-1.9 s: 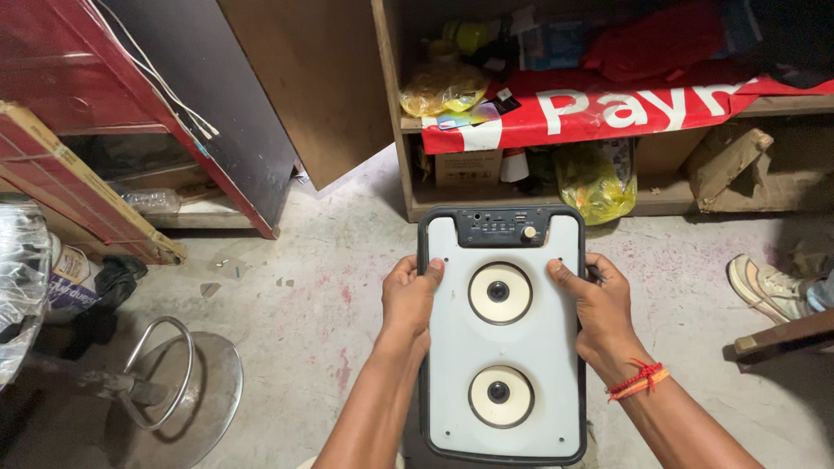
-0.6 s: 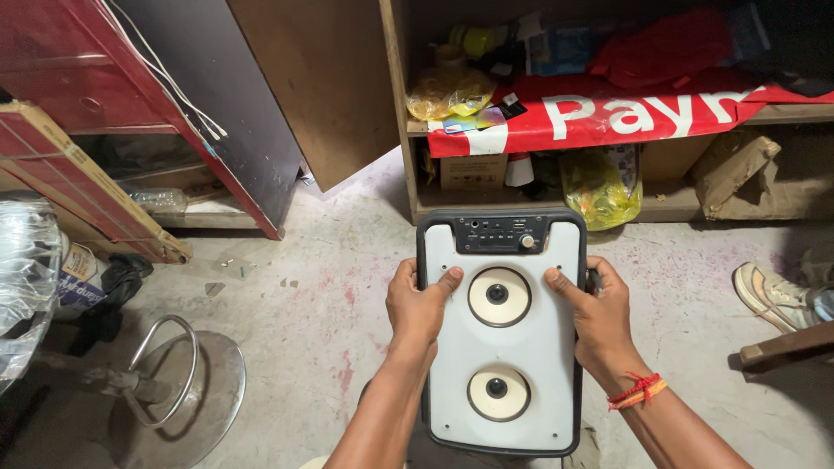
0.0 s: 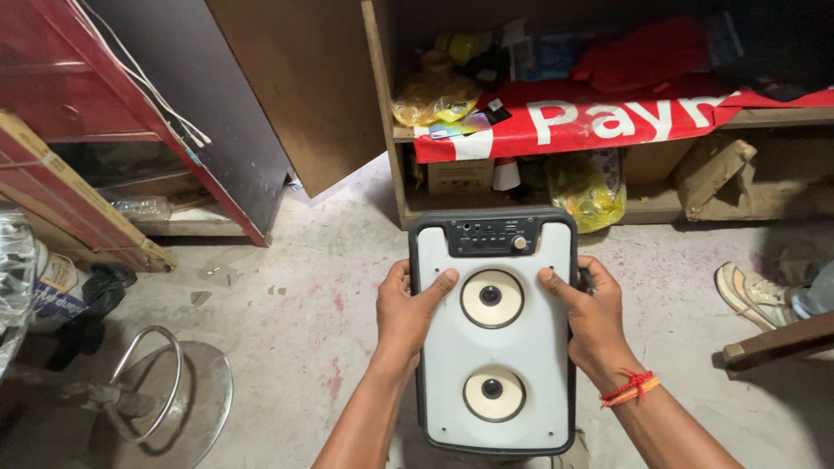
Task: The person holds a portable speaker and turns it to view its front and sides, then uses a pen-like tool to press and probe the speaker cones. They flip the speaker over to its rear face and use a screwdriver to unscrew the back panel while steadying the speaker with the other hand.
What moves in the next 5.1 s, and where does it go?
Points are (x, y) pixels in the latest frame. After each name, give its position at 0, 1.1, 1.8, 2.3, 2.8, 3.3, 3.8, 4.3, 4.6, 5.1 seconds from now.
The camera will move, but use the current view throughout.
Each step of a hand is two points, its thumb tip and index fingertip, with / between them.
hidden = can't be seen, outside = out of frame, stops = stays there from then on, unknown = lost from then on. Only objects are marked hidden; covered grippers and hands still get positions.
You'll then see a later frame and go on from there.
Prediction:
left hand: (456, 271)/(437, 265) (450, 272)/(432, 268) (449, 269)/(433, 266) (421, 247)/(445, 266) (416, 250)/(442, 267) (413, 249)/(445, 271) (423, 251)/(443, 247) (452, 260)/(443, 234) (447, 261)/(441, 235) (433, 257)/(427, 239)
right hand: (542, 271)/(554, 265) (538, 272)/(550, 266) (542, 270)/(551, 265) (560, 262)/(562, 260) (559, 262)/(560, 263) (556, 262)/(556, 266) (558, 262)/(557, 264) (559, 261)/(557, 264) (557, 261)/(555, 265) (571, 244)/(548, 260)

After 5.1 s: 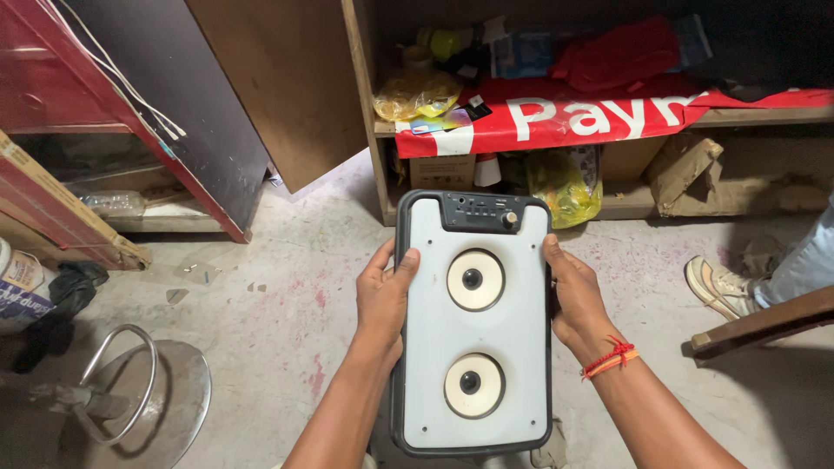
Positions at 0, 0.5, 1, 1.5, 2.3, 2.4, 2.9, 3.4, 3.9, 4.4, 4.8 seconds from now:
black and white portable speaker: (473, 323) (465, 310) (466, 291) (474, 303) (485, 302) (486, 302) (486, 305) (494, 304) (484, 306) stops
black pen-like screwdriver: hidden (602, 264) (577, 267) (552, 270) (563, 269) (565, 269) (566, 272) (576, 273) (570, 275) stops
left hand: (417, 252)/(410, 235) (398, 245)/(397, 230) (389, 237)/(387, 224) (370, 244)/(399, 235) (382, 243)/(415, 244) (384, 243)/(415, 241) (341, 255)/(407, 234) (400, 242)/(438, 237) (411, 246)/(411, 227) stops
right hand: (551, 239)/(528, 255) (573, 248)/(571, 243) (532, 243)/(518, 251) (522, 259)/(524, 256) (533, 257)/(534, 255) (533, 258)/(535, 255) (534, 260)/(535, 257) (545, 263)/(545, 260) (539, 266)/(539, 260) stops

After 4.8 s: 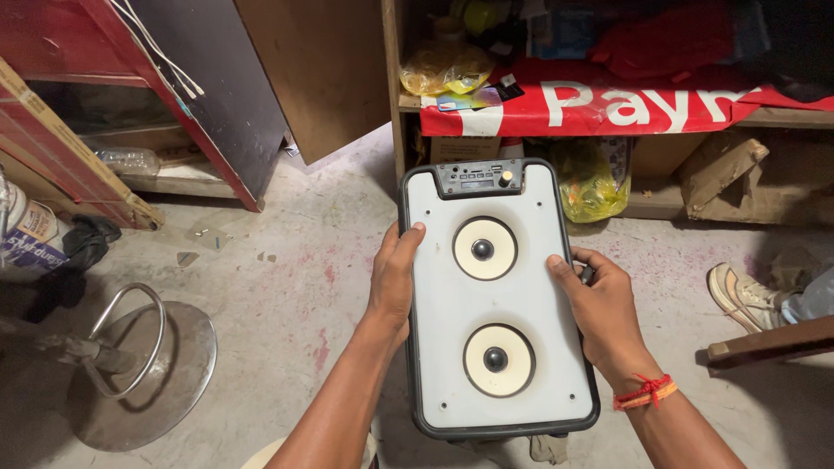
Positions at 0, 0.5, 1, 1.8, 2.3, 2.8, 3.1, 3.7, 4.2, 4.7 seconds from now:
black and white portable speaker: (494, 297) (500, 294) (507, 284) (494, 264) (449, 216) (454, 211) stops
black pen-like screwdriver: (584, 272) hidden hidden (661, 240) (539, 315) (521, 345) (580, 381) (533, 358) (670, 252) (629, 259)
left hand: (419, 228)/(425, 216) (429, 231)/(442, 229) (434, 238)/(456, 235) (441, 230)/(442, 220) (380, 207)/(390, 202) (373, 208)/(392, 203) (373, 204)/(390, 194) (377, 205)/(393, 198) (384, 204)/(395, 199) (377, 201)/(392, 195)
right hand: (550, 261)/(552, 255) (560, 261)/(554, 262) (573, 254)/(573, 248) (688, 224)/(647, 213) (519, 326)/(514, 310) (499, 345)/(495, 333) (525, 352)/(519, 343) (500, 352)/(491, 337) (670, 250)/(657, 240) (625, 251)/(610, 253)

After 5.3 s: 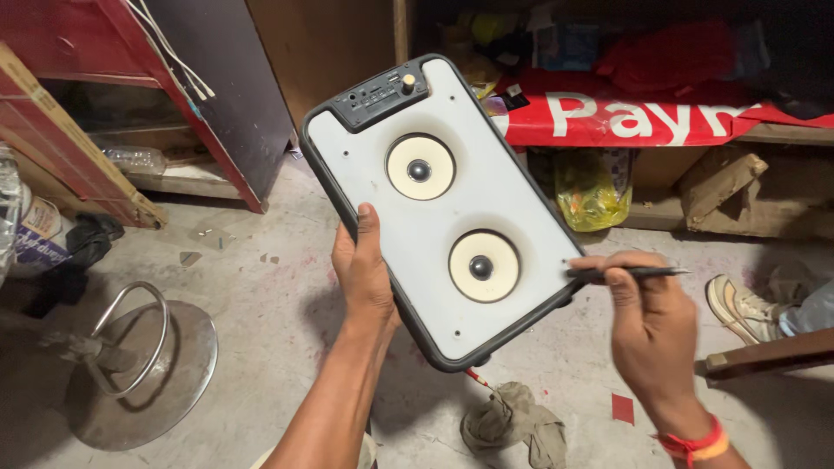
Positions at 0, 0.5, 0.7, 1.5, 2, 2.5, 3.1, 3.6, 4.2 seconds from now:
black and white portable speaker: (447, 208) (466, 221) (476, 234) (536, 313) (535, 314) (544, 330) (555, 339) (568, 347) (565, 344)
black pen-like screwdriver: (629, 272) (684, 263) (692, 262) (771, 288) (754, 272) (703, 342) (684, 314) (743, 348) (730, 366)
left hand: (365, 207)/(380, 195) (384, 208)/(400, 202) (398, 216)/(417, 207) (477, 272)/(487, 264) (481, 273)/(489, 266) (505, 295)/(510, 285) (525, 306)/(523, 295) (539, 314)/(534, 305) (538, 314)/(530, 310)
right hand: (634, 266)/(615, 264) (667, 253)/(655, 254) (680, 254)/(679, 246) (747, 269)/(730, 263) (751, 265)/(722, 257) (667, 313)/(661, 291) (654, 290)/(647, 278) (691, 308)/(690, 293) (662, 314)/(647, 282)

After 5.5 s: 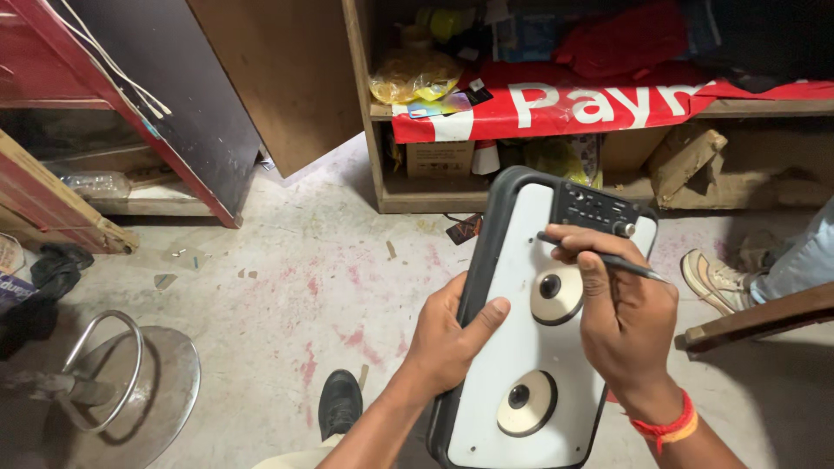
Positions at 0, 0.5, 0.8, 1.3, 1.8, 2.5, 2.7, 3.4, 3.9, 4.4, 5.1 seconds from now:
black and white portable speaker: (542, 332) (529, 304) (528, 303) (530, 306) (538, 318) (541, 314) (538, 312) (544, 317) (525, 286) (478, 245) (462, 230)
black pen-like screwdriver: (607, 258) (608, 242) (617, 250) (629, 254) (607, 254) (627, 263) (655, 268) (610, 260) (590, 286) (587, 338) (601, 371)
left hand: (506, 301)/(508, 289) (482, 271)/(484, 267) (483, 269)/(487, 269) (489, 274)/(491, 273) (508, 290)/(504, 284) (501, 282)/(500, 279) (496, 280)/(499, 275) (501, 287)/(506, 279) (465, 254)/(473, 253) (410, 228)/(420, 220) (390, 218)/(402, 213)
right hand: (589, 250)/(575, 238) (589, 243)/(588, 223) (606, 252)/(594, 227) (617, 249)/(609, 240) (615, 244)/(592, 244) (616, 254)/(597, 245) (653, 267)/(634, 248) (591, 253)/(574, 249) (569, 277)/(563, 284) (582, 324)/(564, 333) (538, 351)/(533, 354)

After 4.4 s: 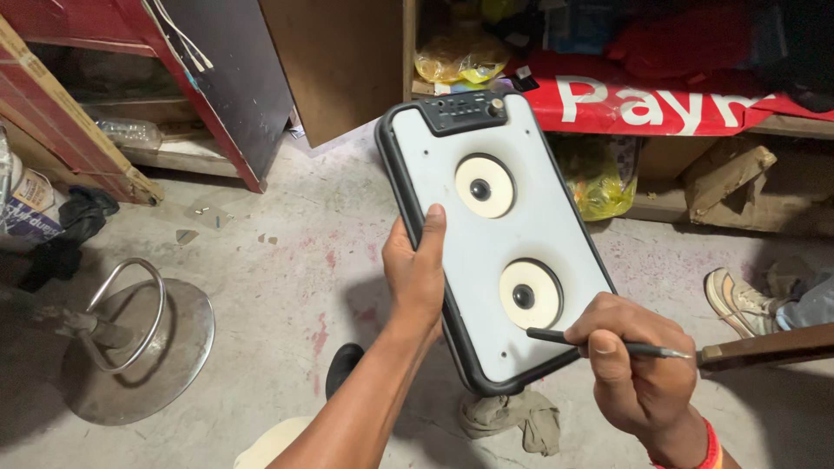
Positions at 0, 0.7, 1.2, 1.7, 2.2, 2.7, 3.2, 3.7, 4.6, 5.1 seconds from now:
black and white portable speaker: (503, 237) (488, 221) (487, 224) (487, 226) (490, 230) (485, 230) (492, 230) (503, 212) (498, 222) (498, 221)
black pen-like screwdriver: (609, 344) (618, 378) (685, 398) (595, 350) (696, 393) (532, 340) (621, 306) (754, 287) (659, 242) (656, 240)
left hand: (437, 212)/(447, 206) (417, 199)/(429, 196) (418, 202)/(430, 198) (419, 201)/(430, 201) (424, 204)/(434, 199) (416, 205)/(427, 203) (420, 203)/(433, 197) (408, 195)/(428, 185) stops
right hand: (606, 329)/(583, 336) (555, 350)/(549, 352) (653, 365)/(627, 347) (557, 331)/(540, 341) (653, 365)/(643, 336) (549, 326)/(534, 338) (618, 291)/(581, 300) (757, 304)/(722, 273) (688, 238)/(640, 222) (748, 268)/(639, 225)

